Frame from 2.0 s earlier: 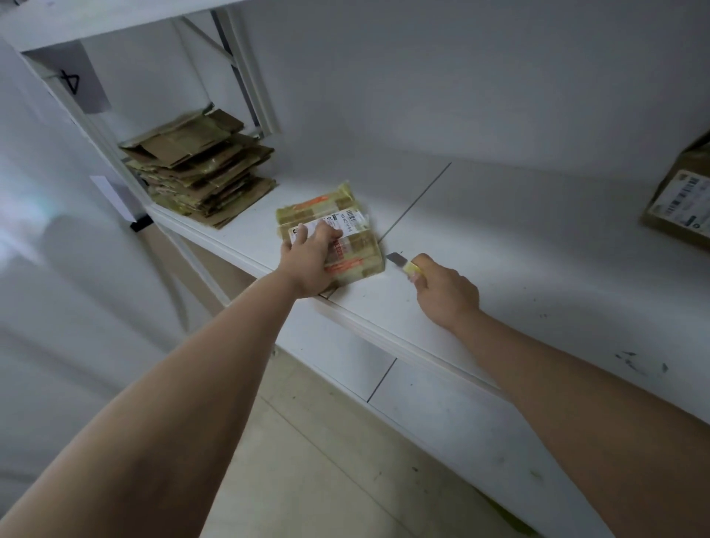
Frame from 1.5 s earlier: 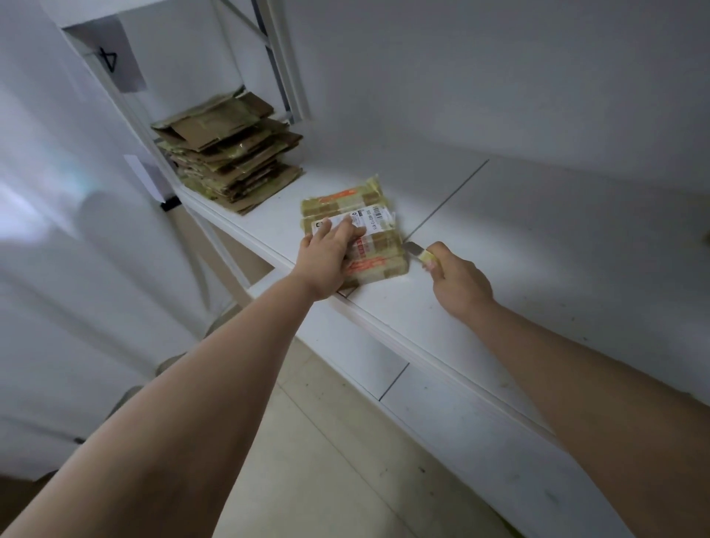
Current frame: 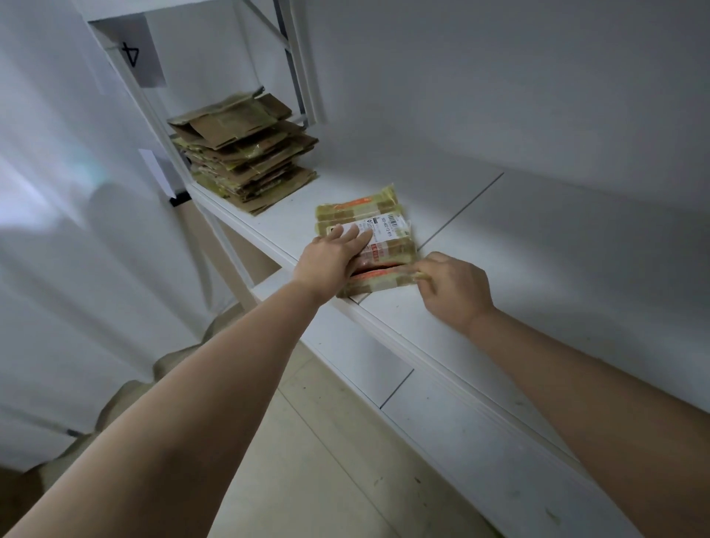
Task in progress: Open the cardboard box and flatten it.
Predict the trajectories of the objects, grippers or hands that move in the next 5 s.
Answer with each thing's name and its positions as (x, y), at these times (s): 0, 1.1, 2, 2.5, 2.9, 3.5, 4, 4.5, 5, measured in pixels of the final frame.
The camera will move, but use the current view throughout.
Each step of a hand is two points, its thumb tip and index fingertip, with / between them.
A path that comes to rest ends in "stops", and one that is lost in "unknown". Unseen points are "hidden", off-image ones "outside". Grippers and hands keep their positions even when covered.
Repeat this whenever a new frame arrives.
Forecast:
small cardboard box with orange-printed tape: (367, 242) (375, 239) (378, 245) (365, 248) (365, 245) (370, 244) (372, 244) (386, 247) (443, 278)
yellow utility knife: (419, 274) (405, 304) (386, 327) (403, 283) (394, 264) (416, 227) (408, 253) (437, 239) (483, 297)
left hand: (360, 252)/(368, 227) (366, 270)/(367, 219) (358, 270)/(360, 220) (350, 287)/(345, 222) (349, 281)/(349, 222) (353, 238)/(351, 228) (362, 258)/(352, 232) (346, 288)/(357, 218) (423, 280)/(422, 255)
right hand: (421, 277)/(406, 268) (409, 304)/(380, 288) (381, 323)/(356, 300) (395, 282)/(398, 268) (398, 278)/(402, 252) (398, 228)/(409, 217) (392, 257)/(406, 233) (447, 251)/(436, 220) (494, 298)/(479, 288)

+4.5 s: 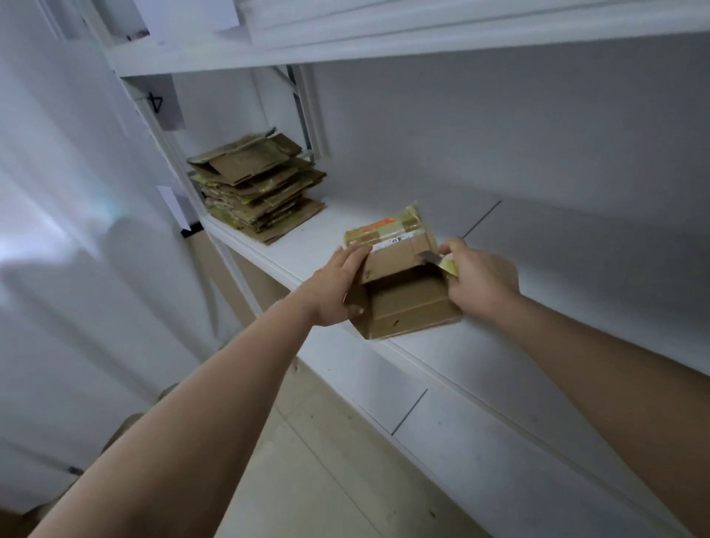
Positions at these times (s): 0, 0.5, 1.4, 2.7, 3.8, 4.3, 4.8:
small cardboard box with orange-printed tape: (397, 272) (452, 300) (461, 294) (448, 311) (454, 305) (418, 282) (264, 245)
yellow utility knife: (445, 264) (491, 317) hidden (465, 302) (489, 324) (462, 290) (300, 253)
left hand: (361, 312)/(369, 246) (433, 303)/(431, 279) (443, 269)/(430, 236) (450, 304)/(432, 270) (446, 322)/(408, 305) (410, 302)/(372, 266) (246, 260)/(225, 228)
right hand: (455, 274)/(443, 246) (502, 318)/(487, 309) (478, 264)/(486, 231) (452, 298)/(459, 267) (488, 329)/(498, 289) (459, 298)/(462, 267) (304, 261)/(302, 229)

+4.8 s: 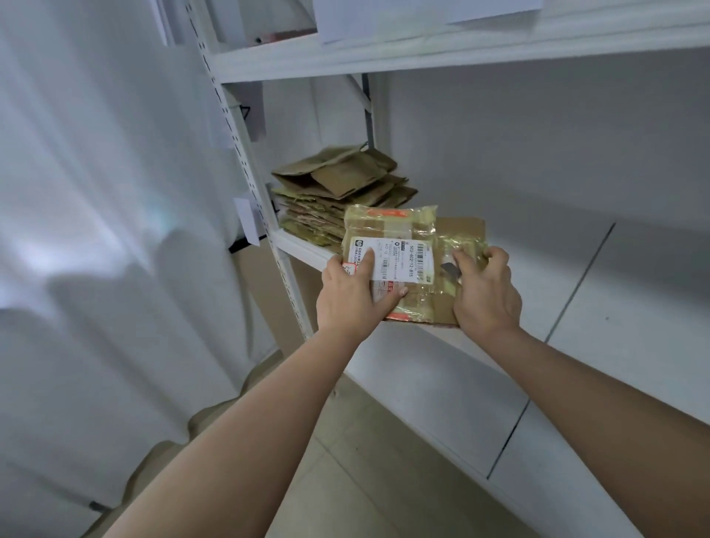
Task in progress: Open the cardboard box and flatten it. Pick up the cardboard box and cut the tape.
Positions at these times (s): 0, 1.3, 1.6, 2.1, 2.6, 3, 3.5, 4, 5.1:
small cardboard box with orange-printed tape: (413, 265) (340, 132) (332, 147) (345, 186) (346, 194) (341, 183) (342, 163) stops
yellow utility knife: (456, 276) (370, 140) (356, 153) (356, 184) (358, 198) (386, 176) (447, 231) (657, 310) outside
left hand: (403, 283)/(367, 245) (325, 135)/(318, 124) (314, 146)/(314, 139) (338, 190)/(348, 177) (340, 199)/(349, 181) (336, 186)/(347, 176) (359, 184)/(367, 171) (542, 268)/(559, 242) outside
right hand: (463, 285)/(458, 249) (369, 134)/(381, 133) (352, 145)/(363, 147) (350, 179)/(361, 169) (354, 195)/(368, 180) (383, 177)/(390, 178) (438, 237)/(444, 247) (659, 316)/(656, 313) outside

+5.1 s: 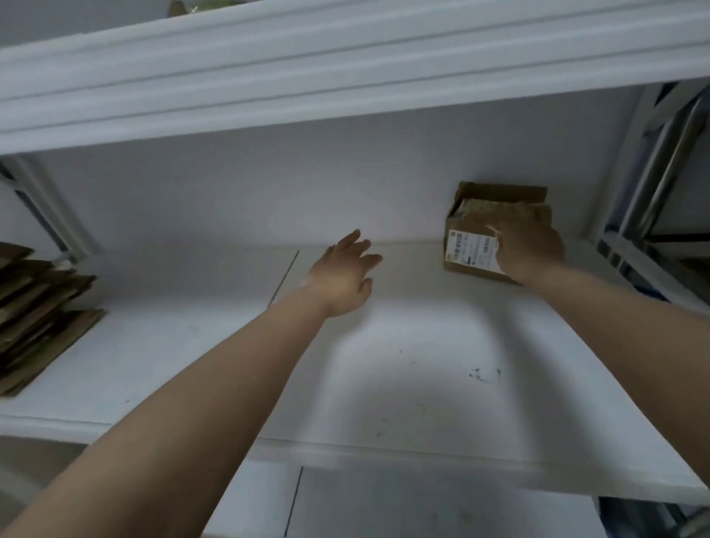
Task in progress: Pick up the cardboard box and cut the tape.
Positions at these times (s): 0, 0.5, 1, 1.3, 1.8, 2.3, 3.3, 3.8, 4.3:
yellow utility knife: (497, 232) (427, 243) (346, 255) (351, 263) (359, 330) (341, 324) (341, 322) (333, 309) (314, 336)
larger brown cardboard box with white label: (494, 231) (508, 225) (362, 311) (281, 339) (272, 333) (271, 332) (275, 329) (272, 324) (271, 324)
left hand: (370, 274)/(379, 248) (358, 293)/(362, 273) (330, 272)/(308, 274) (250, 302)/(205, 282) (296, 326)/(291, 297) (287, 320)/(289, 297) (287, 319)/(289, 297) (296, 320)/(294, 296) (296, 313)/(292, 289)
right hand: (505, 242)/(493, 218) (494, 248)/(495, 240) (341, 253)/(343, 262) (352, 268)/(355, 261) (360, 328)/(366, 346) (348, 334)/(346, 345) (346, 332)/(343, 340) (336, 319)/(336, 323) (316, 342)/(314, 348)

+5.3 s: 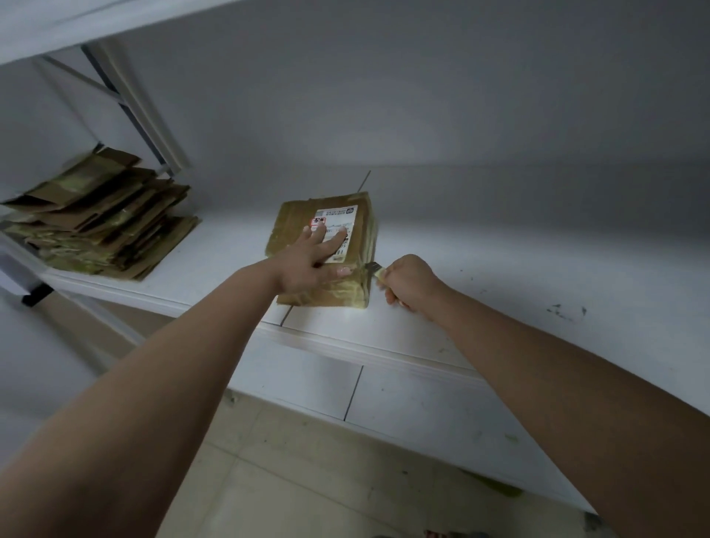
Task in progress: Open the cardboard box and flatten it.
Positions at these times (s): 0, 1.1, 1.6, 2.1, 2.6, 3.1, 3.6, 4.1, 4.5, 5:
yellow utility knife: (380, 275) (386, 277) (384, 276) (380, 280) (379, 291) (380, 291) (392, 278) (385, 261) (383, 264) (382, 278)
larger brown cardboard box with white label: (325, 249) (318, 244) (317, 244) (318, 244) (319, 243) (317, 243) stops
left hand: (347, 269)/(342, 228) (348, 256)/(338, 221) (348, 255)/(338, 220) (348, 256)/(338, 220) (370, 242)/(338, 218) (368, 246)/(340, 221) (295, 264)/(303, 225) (328, 275)/(325, 223) (327, 273)/(324, 223) (319, 264)/(323, 224)
right hand: (382, 280)/(382, 294) (390, 279)/(395, 278) (388, 279)/(393, 273) (398, 290)/(391, 273) (399, 301)/(389, 286) (395, 298)/(390, 288) (396, 281)/(403, 280) (388, 267)/(391, 263) (387, 270)/(389, 265) (398, 285)/(391, 277)

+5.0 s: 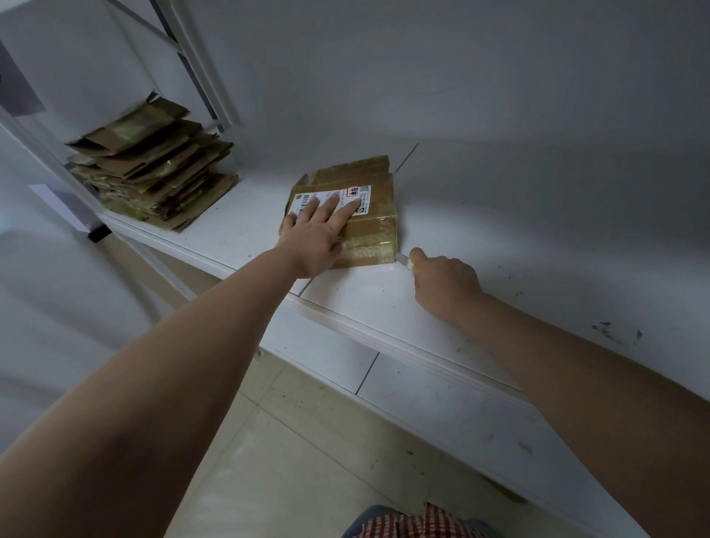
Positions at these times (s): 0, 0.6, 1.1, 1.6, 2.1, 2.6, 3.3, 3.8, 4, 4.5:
yellow utility knife: (408, 263) (436, 246) (414, 261) (393, 275) (372, 289) (381, 239) (391, 237) (402, 206) (406, 193) (386, 223)
larger brown cardboard box with white label: (343, 213) (347, 220) (345, 218) (350, 221) (347, 229) (346, 225) (351, 224) (348, 224) stops
left hand: (344, 240)/(354, 197) (338, 240)/(340, 207) (337, 230)/(343, 206) (345, 233)/(350, 204) (344, 247)/(343, 207) (330, 261)/(345, 208) (338, 271)/(355, 205) (334, 223)/(328, 207) (329, 217)/(318, 197) (341, 235)/(326, 201)
right hand: (425, 273)/(419, 263) (441, 254)/(445, 247) (388, 267)/(370, 252) (380, 282)/(363, 274) (385, 288)/(369, 279) (376, 261)/(379, 211) (388, 244)/(383, 195) (379, 209)/(402, 190) (385, 194)/(407, 175) (365, 229)/(392, 199)

